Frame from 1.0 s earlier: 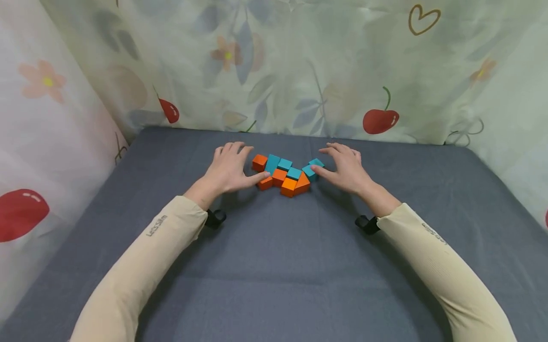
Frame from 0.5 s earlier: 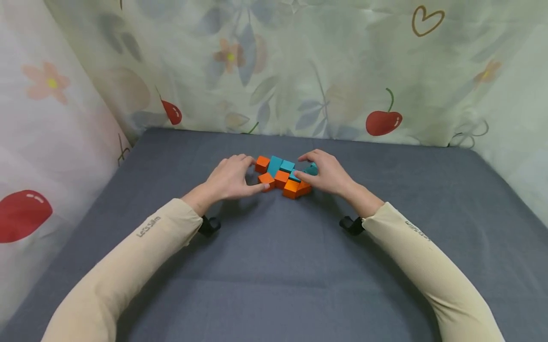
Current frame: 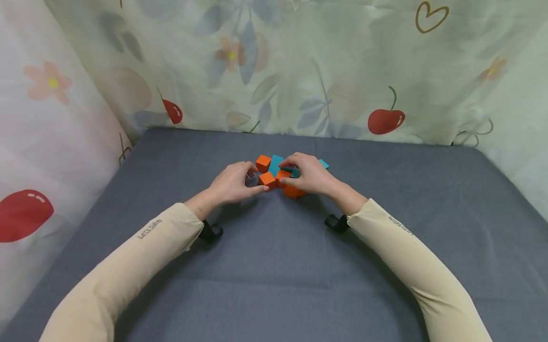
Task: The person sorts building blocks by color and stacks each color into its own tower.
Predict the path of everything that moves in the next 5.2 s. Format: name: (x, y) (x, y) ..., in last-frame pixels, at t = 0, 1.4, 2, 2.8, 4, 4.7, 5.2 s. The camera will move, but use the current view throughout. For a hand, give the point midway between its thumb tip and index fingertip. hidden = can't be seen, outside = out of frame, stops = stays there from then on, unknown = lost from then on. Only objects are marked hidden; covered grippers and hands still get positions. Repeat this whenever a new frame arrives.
orange cube: (268, 181) (263, 179) (255, 179) (235, 189) (229, 196) stops
left hand: (264, 181) (261, 181) (253, 180) (234, 189) (229, 195) stops
right hand: (280, 175) (266, 177) (259, 177) (242, 188) (238, 188) (257, 168) (264, 160)

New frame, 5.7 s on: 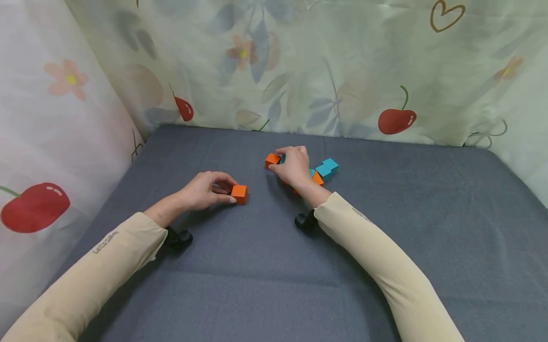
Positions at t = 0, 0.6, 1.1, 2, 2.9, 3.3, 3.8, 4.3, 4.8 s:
orange cube: (271, 161) (270, 163) (264, 167) (256, 186) (253, 194) stops
right hand: (273, 159) (270, 161) (265, 164) (257, 183) (254, 191) (253, 192) (254, 190) (272, 182) (289, 175)

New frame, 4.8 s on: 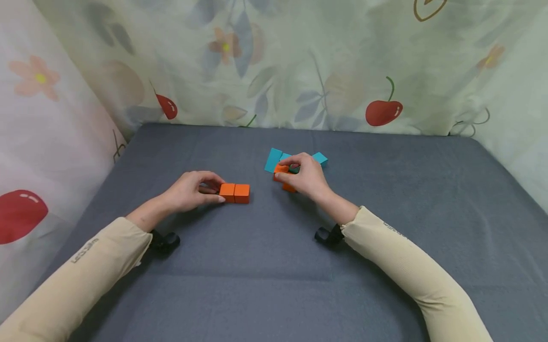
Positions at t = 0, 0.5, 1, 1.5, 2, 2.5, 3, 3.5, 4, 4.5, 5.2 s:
orange cube: (281, 172) (280, 172) (281, 172) (280, 170) (275, 167) (271, 163) (260, 168) (246, 175) (237, 180) (229, 183) (225, 183)
right hand: (277, 171) (280, 169) (281, 170) (279, 168) (275, 167) (272, 163) (260, 167) (246, 173) (237, 178) (231, 181) (226, 181)

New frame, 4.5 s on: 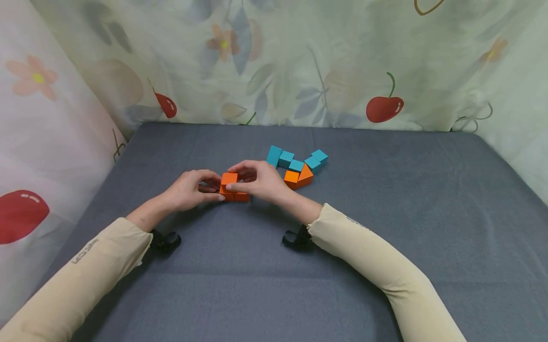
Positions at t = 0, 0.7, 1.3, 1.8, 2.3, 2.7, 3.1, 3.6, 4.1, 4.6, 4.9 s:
light orange cube: (291, 179) (291, 179) (291, 179) (291, 179) (291, 179) (291, 179) (291, 179) (291, 179) (290, 179) (284, 174) (279, 173)
right hand: (231, 179) (226, 180) (239, 178) (257, 176) (273, 172) (282, 173) (287, 175) (290, 177) (289, 178) (283, 173) (277, 172)

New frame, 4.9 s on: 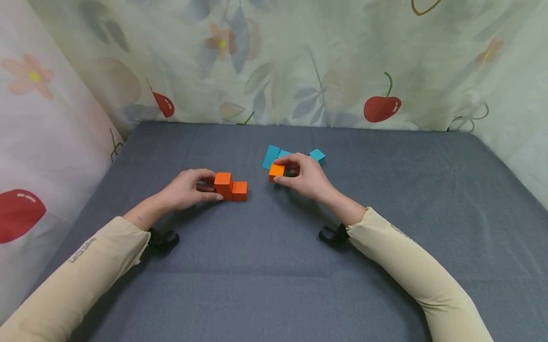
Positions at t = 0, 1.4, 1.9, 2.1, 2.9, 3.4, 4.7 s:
light orange cube: (277, 173) (248, 181) (243, 182) stops
right hand: (275, 171) (248, 179) (243, 180) (242, 180) (239, 180) (249, 179) (289, 168)

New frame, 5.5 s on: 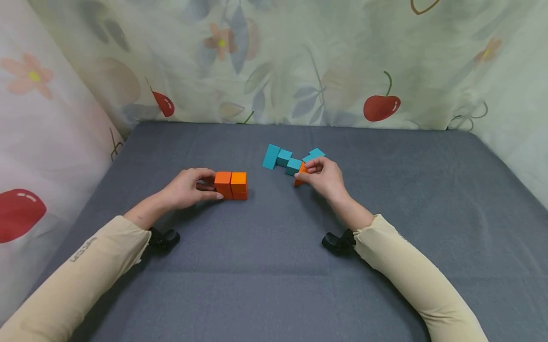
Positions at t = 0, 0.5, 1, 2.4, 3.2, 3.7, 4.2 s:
orange triangular block: (301, 174) (301, 173) (300, 172) (267, 165) (240, 169) (230, 173) (230, 174)
right hand: (301, 172) (300, 172) (297, 171) (267, 165) (240, 168) (231, 172) (231, 173)

